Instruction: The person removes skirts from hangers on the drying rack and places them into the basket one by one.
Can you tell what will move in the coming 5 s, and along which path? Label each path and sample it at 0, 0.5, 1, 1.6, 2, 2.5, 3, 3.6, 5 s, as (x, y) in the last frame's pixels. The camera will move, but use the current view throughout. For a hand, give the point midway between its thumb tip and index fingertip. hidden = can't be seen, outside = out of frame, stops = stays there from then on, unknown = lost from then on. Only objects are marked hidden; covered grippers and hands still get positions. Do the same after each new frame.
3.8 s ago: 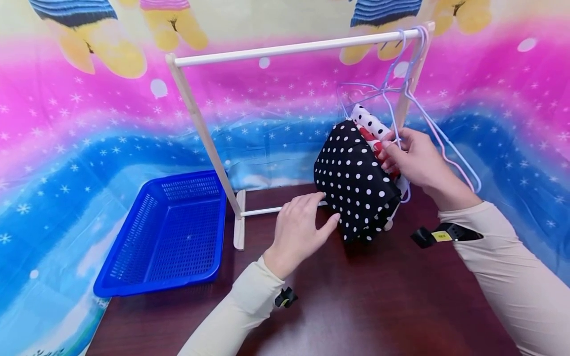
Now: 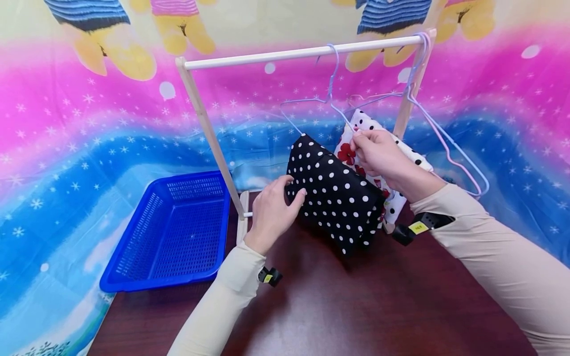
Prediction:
black skirt with white polka dots: (336, 193) (328, 193) (323, 193) (315, 193) (307, 192) (298, 192) (293, 192) (292, 192) (288, 195)
light blue wire hanger: (330, 122) (321, 122) (315, 122) (306, 123) (297, 123) (287, 124) (282, 124) (281, 124) (286, 123)
left hand: (302, 183) (294, 188) (291, 197) (285, 206) (282, 212) (278, 219) (275, 216) (274, 210) (263, 204)
right hand: (357, 141) (349, 142) (342, 142) (337, 143) (328, 143) (316, 143) (311, 144) (310, 145) (318, 142)

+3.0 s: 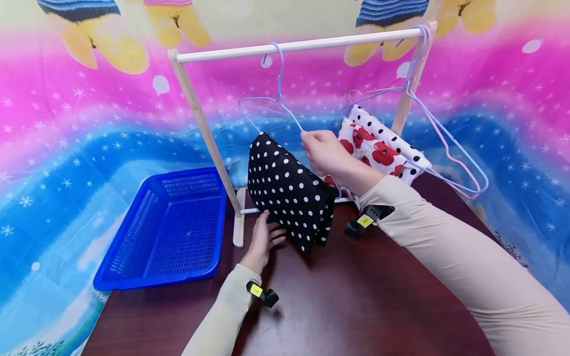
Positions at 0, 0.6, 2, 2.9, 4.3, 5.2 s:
black skirt with white polka dots: (290, 190) (289, 190) (285, 192) (284, 194) (282, 194) (278, 200)
left hand: (272, 213) (271, 207) (260, 201) (258, 200) (264, 208) (260, 214)
right hand: (308, 140) (307, 141) (316, 139) (319, 139) (323, 137) (323, 138)

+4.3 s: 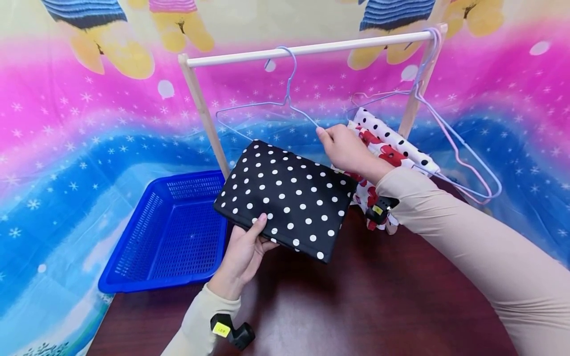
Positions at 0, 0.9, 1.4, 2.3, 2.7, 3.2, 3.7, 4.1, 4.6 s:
black skirt with white polka dots: (285, 198) (281, 203) (278, 206) (275, 209) (274, 212) (272, 213) (270, 216) stops
left hand: (267, 211) (263, 217) (261, 223) (255, 229) (255, 234) (253, 238) (246, 241) (244, 247) (240, 251)

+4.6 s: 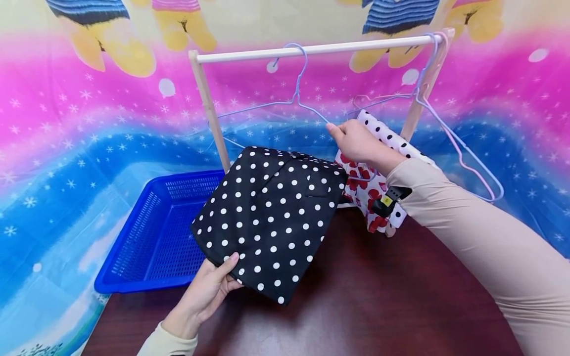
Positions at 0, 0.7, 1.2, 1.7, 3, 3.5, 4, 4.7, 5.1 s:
black skirt with white polka dots: (269, 220) (268, 221) (265, 221) (264, 221) (270, 230) (266, 243) (261, 256) (261, 254) (261, 251)
light blue wire hanger: (293, 125) (294, 124) (295, 124) (294, 124) (310, 115) (309, 115) (308, 116) (304, 120) (302, 121)
left hand: (242, 252) (234, 256) (228, 254) (225, 260) (225, 261) unknown

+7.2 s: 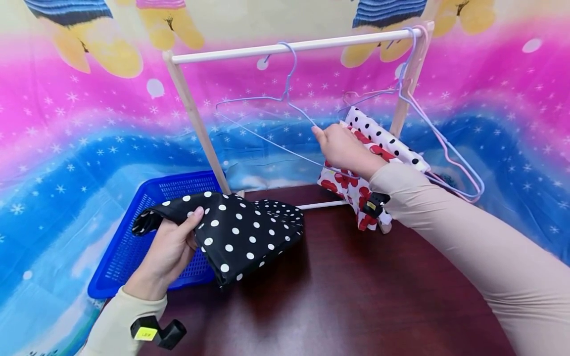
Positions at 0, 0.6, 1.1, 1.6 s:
black skirt with white polka dots: (227, 232) (217, 228) (201, 228) (193, 223)
light blue wire hanger: (284, 121) (279, 122) (275, 122) (271, 123)
left hand: (206, 203) (197, 195) (184, 190) (177, 178)
right hand: (323, 141) (318, 142) (315, 140) (310, 141)

